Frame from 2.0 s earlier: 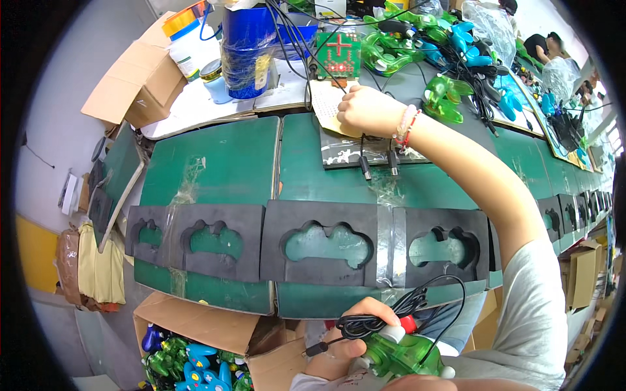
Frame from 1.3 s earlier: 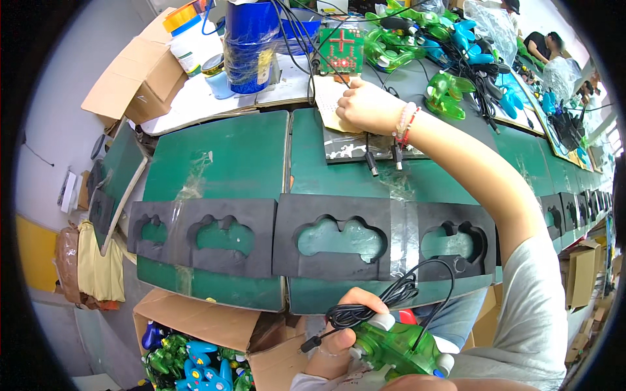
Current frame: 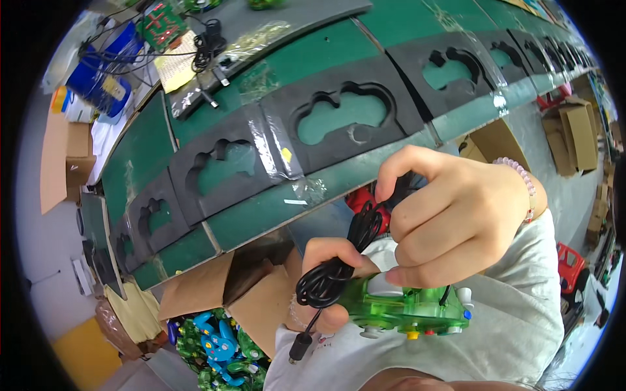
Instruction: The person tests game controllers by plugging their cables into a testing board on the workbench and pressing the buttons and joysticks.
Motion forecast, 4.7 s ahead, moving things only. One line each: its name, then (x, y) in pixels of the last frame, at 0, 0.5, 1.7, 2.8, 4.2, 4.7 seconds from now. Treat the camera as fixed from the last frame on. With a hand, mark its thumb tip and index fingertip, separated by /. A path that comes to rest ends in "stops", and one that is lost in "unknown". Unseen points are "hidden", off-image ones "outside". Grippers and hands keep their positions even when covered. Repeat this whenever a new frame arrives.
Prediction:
translucent green game controller with cable: (407, 306) (436, 313) (475, 314) hidden hidden hidden
translucent green game controller with cable: (266, 3) (266, 3) (266, 3) (266, 3) (266, 3) (353, 19)
left hand: (339, 320)/(342, 247) (383, 353)/(379, 273) (436, 243)/(441, 237) (498, 290)/(525, 302) (289, 177)/(266, 169) (337, 145)/(282, 117)
right hand: (407, 272)/(415, 265) (474, 308)/(445, 282) (484, 312)/(485, 312) (508, 122)/(504, 116) outside unknown

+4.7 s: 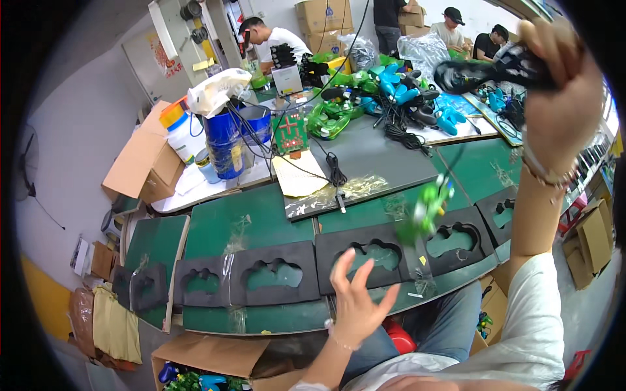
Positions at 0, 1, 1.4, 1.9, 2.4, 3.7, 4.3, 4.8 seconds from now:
translucent green game controller with cable: (426, 209) (382, 389) (383, 377) (382, 376) (382, 359) (414, 310) (403, 317) (398, 320)
left hand: (391, 286)/(365, 259) (389, 361)/(433, 376) (373, 343)/(426, 353) (368, 340)/(419, 347) (370, 331)/(416, 335) (393, 321)/(395, 294) (364, 325)/(379, 306) (349, 320)/(373, 299)

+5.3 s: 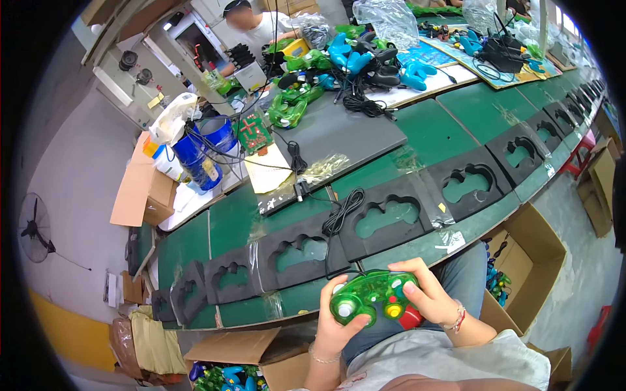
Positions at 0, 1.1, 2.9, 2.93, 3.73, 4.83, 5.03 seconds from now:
translucent green game controller with cable: (373, 294) (385, 293) (371, 296) (368, 296) (344, 298) (360, 304) (412, 317)
left hand: (371, 318)/(342, 277) (357, 303)/(355, 279) (360, 304)/(340, 287) (359, 304)/(339, 288) (327, 307)/(314, 291) (347, 311)/(323, 286) (403, 325)/(386, 293)
right hand: (402, 287)/(393, 268) (404, 294)/(402, 267) (389, 319)/(380, 269) (386, 318)/(379, 267) (319, 244)/(318, 206) (360, 275)/(357, 275) (425, 317)/(417, 300)

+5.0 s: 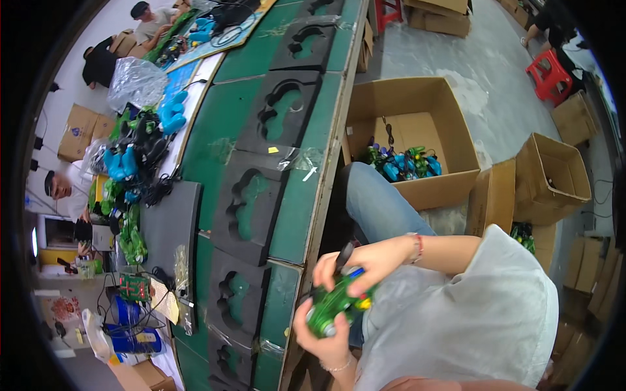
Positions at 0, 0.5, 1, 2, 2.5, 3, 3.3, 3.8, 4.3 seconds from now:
translucent green game controller with cable: (338, 303) (413, 149) hidden hidden hidden hidden hidden hidden hidden
blue game controller with cable: (120, 163) (120, 163) (120, 163) (120, 163) (121, 204) (181, 233) (159, 266) (183, 227) (177, 219)
translucent green game controller with cable: hidden hidden hidden hidden hidden (148, 337) (165, 285) (177, 252) (137, 245)
left hand: (341, 313)/(305, 303) (344, 283)/(312, 264) (283, 301)/(276, 296) (300, 280)/(288, 279) (300, 277)/(289, 276) (285, 284)/(267, 282) (208, 250)/(180, 253) (209, 252)/(187, 237) (152, 236)/(137, 237)
right hand: (343, 299)/(323, 292) (420, 147)/(412, 146) (401, 134)/(405, 133) (167, 173)/(166, 161) (57, 186)/(59, 180) (70, 227)/(77, 226) (37, 208)/(51, 214) (95, 98)/(103, 110) (224, 78)/(190, 74)

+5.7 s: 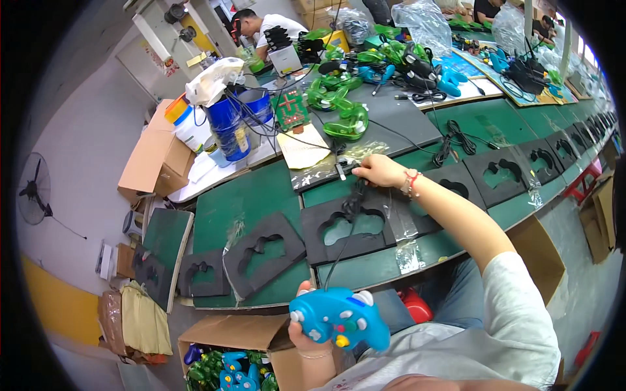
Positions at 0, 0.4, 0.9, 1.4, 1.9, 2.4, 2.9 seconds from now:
blue game controller with cable: (338, 316) (345, 306) (342, 305) (351, 298) (375, 268) (393, 273) (396, 271)
left hand: (291, 326)/(303, 283) (298, 315)/(308, 278) (296, 313)/(306, 278) (308, 306)/(315, 272) (352, 295)/(331, 261) (385, 292)/(360, 269) (385, 287)/(358, 255)
right hand: (352, 172)/(365, 179) (351, 172)/(361, 176) (344, 176)/(353, 180) (340, 171)/(353, 177) (418, 266)/(392, 232) (413, 274)/(411, 246) (414, 279)/(417, 242)

